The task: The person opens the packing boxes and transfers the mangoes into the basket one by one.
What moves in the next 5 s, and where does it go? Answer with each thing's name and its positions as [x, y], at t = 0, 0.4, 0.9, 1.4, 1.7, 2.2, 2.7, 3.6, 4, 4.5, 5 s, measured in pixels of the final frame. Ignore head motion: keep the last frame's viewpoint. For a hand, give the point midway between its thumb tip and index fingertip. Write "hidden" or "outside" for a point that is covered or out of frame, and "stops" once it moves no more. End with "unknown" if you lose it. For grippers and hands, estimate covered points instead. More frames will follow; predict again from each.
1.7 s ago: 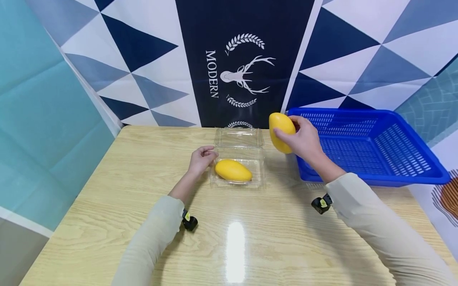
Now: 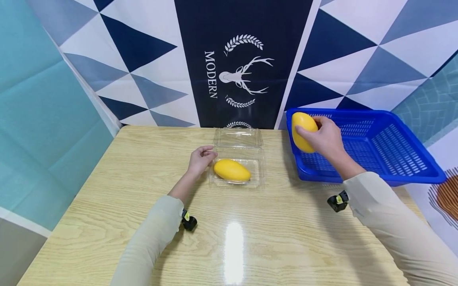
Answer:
yellow mango: [305, 132] [309, 134] [310, 137] [311, 140] [310, 142] [311, 144] [312, 144] [314, 147] stops
right hand: [312, 122] [316, 124] [317, 127] [318, 130] [317, 133] [317, 135] [318, 136] [321, 138] [320, 140] stops

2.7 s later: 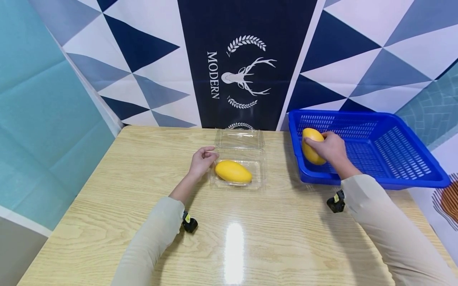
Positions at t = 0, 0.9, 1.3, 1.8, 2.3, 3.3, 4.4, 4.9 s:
right hand: [321, 137] [323, 140] [323, 141] [322, 143] [323, 144] [324, 147] stops

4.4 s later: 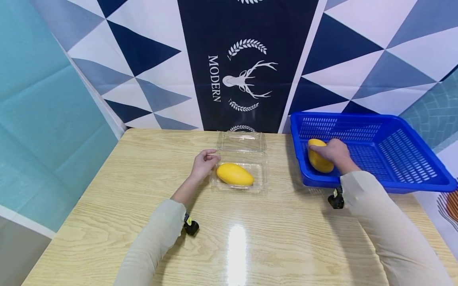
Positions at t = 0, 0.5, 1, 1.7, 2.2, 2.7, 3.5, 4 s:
right hand: [326, 150] [326, 151] [325, 152] [326, 151] [326, 150] [330, 146] [336, 135] [337, 128]

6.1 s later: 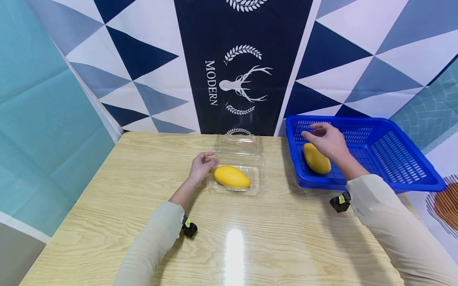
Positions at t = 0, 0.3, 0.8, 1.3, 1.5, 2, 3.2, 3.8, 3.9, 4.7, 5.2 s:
right hand: [314, 129] [312, 130] [309, 130] [307, 130] [306, 130] [303, 130] [294, 131] [289, 133] [287, 133] [280, 136] [276, 139]

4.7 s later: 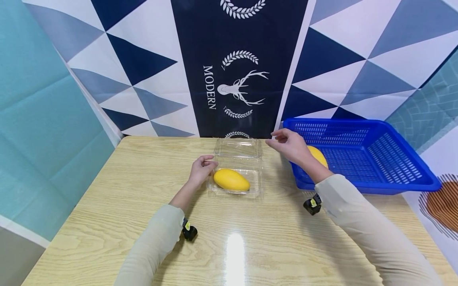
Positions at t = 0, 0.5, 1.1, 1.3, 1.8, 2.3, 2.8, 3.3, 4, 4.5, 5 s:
right hand: [277, 138] [273, 141] [270, 144] [269, 144] [265, 148] [261, 150] [256, 153] [252, 156] [245, 163] [239, 168] [236, 171]

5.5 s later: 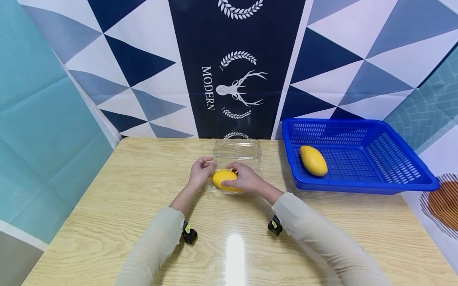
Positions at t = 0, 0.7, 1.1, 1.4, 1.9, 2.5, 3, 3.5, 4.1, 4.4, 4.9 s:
yellow mango: [230, 180] [230, 181] [229, 180] [230, 179] [232, 176] [235, 172] [237, 170] [240, 166] [241, 164] [243, 160] [246, 156]
right hand: [232, 176] [229, 178] [228, 178] [229, 177] [232, 172] [235, 168] [238, 165] [241, 162] [242, 159] [243, 155] [247, 150]

